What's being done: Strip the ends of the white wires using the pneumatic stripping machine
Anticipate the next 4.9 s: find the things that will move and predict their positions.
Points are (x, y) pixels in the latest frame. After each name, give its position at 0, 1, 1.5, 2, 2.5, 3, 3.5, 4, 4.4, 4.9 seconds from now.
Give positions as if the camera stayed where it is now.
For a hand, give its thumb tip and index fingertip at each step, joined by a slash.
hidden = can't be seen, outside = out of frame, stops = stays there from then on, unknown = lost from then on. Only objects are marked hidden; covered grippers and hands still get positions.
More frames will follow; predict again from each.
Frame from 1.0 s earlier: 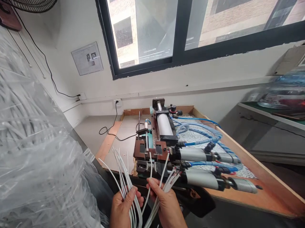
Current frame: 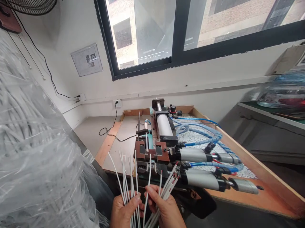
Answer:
small bunch of white wires: (145, 193) (148, 194) (149, 197) (154, 194) (159, 194) (152, 192) (159, 192) (158, 195) (157, 192) (159, 195)
left hand: (139, 193)/(139, 195) (138, 192)/(139, 191) (142, 196)/(141, 199) (138, 190)/(137, 190) (132, 187)/(135, 187) (138, 192)/(138, 193) (137, 190)/(138, 191) (141, 196)/(138, 189) (134, 188)/(136, 187) (135, 190)/(135, 188)
right hand: (147, 186)/(146, 193) (151, 182)/(150, 188) (144, 189)/(143, 192) (149, 180)/(149, 189) (150, 182)/(147, 184) (142, 184)/(140, 188) (149, 178)/(149, 182) (147, 183)/(145, 187) (149, 173)/(146, 179) (146, 184)/(145, 191)

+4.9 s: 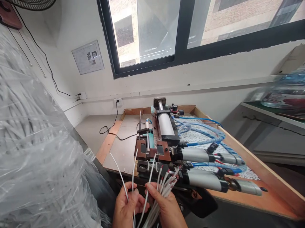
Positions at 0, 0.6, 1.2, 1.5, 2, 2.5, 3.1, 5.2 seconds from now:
small bunch of white wires: (161, 194) (154, 192) (163, 192) (161, 191) (162, 193) (160, 189) (162, 220) hidden
left hand: (137, 189)/(137, 186) (142, 194)/(144, 198) (142, 193)/(148, 200) (146, 197)/(151, 214) (155, 208)/(160, 227) (156, 210)/(159, 220) (134, 190)/(139, 187) outside
right hand: (148, 183)/(147, 190) (145, 180)/(144, 184) (153, 181)/(150, 184) (152, 179)/(151, 183) (150, 183)/(148, 183) (150, 176)/(149, 178) (149, 219)/(148, 227) outside/(114, 219)

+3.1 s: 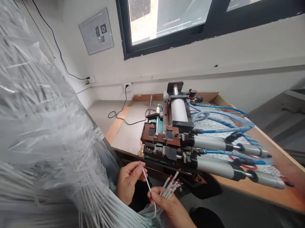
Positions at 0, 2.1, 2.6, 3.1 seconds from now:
thick bundle of white wires: hidden (103, 191) (101, 194) (133, 200)
left hand: (139, 167)/(144, 165) outside outside outside/(89, 224)
right hand: (152, 191)/(150, 197) (120, 194)/(120, 187) (79, 184)/(75, 172) (122, 201)/(106, 185)

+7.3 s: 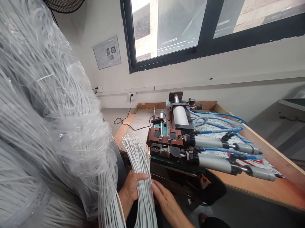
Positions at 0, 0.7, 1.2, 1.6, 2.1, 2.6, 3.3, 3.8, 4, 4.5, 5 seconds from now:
thick bundle of white wires: (142, 177) (140, 166) (137, 154) (140, 147) (143, 146) (146, 155) (143, 151) (144, 151) (147, 155) (140, 160) (140, 159)
single white wire: hidden hidden (162, 161) (164, 150) (162, 149) (173, 161) (173, 157) (173, 155) (171, 156) (180, 165) (179, 160)
left hand: (148, 176)/(148, 172) (148, 167)/(146, 160) (146, 155)/(143, 153) (149, 150)/(146, 144) (152, 150)/(149, 148) (156, 162)/(154, 160) (152, 155)/(151, 153) (153, 157)/(151, 154) (156, 161)/(154, 154) (150, 167)/(148, 165) (150, 165)/(148, 165)
right hand: (151, 185)/(144, 182) (150, 177)/(147, 176) (162, 159)/(161, 165) (163, 152)/(165, 160) (162, 151)/(163, 159) (158, 156)/(156, 164) (162, 154)/(161, 159) (162, 152)/(160, 156) (161, 150)/(159, 157) (162, 160)/(160, 168) (163, 156)/(164, 166)

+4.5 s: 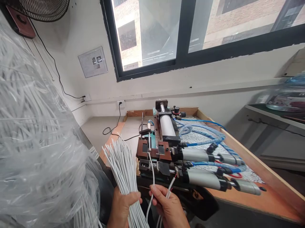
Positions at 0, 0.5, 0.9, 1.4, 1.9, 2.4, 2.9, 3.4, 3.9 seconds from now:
thick bundle of white wires: (128, 185) (128, 183) (128, 184) (130, 184) (128, 178) (128, 176) (136, 180) (129, 181) (127, 180)
single white wire: (170, 187) (168, 181) (166, 180) hidden hidden hidden hidden hidden hidden
single white wire: hidden hidden hidden (143, 180) (151, 178) (151, 173) (163, 180) (175, 197) (171, 194)
left hand: (138, 193)/(136, 191) (138, 190)/(136, 189) (139, 192)/(136, 189) (140, 192)/(139, 188) (140, 186)/(139, 184) (139, 181)/(137, 177) (148, 194)/(146, 185) (139, 191)/(137, 188) (137, 188)/(135, 183)
right hand: (151, 184)/(149, 193) (151, 178)/(153, 189) (151, 178)/(151, 187) (149, 195)/(145, 199) (149, 185)/(148, 190) (152, 179)/(152, 186) (145, 180)/(144, 186) (152, 191)/(151, 204) (150, 191)/(147, 199)

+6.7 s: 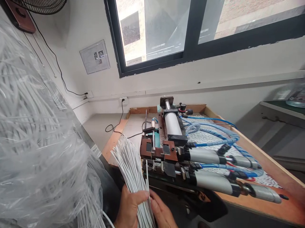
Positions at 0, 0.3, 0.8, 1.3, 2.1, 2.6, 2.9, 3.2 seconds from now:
thick bundle of white wires: (135, 182) (133, 181) (130, 176) (130, 173) (129, 166) (133, 170) (130, 171) (131, 171)
single white wire: (147, 177) (144, 182) (156, 177) (158, 179) (178, 168) (170, 174) (178, 173) (178, 174)
left hand: (146, 193)/(144, 186) (145, 188)/(144, 183) (141, 177)/(137, 174) (142, 178)/(140, 174) (141, 167)/(138, 166) (145, 177)/(143, 172) (141, 177)/(139, 171) (141, 176)/(138, 172)

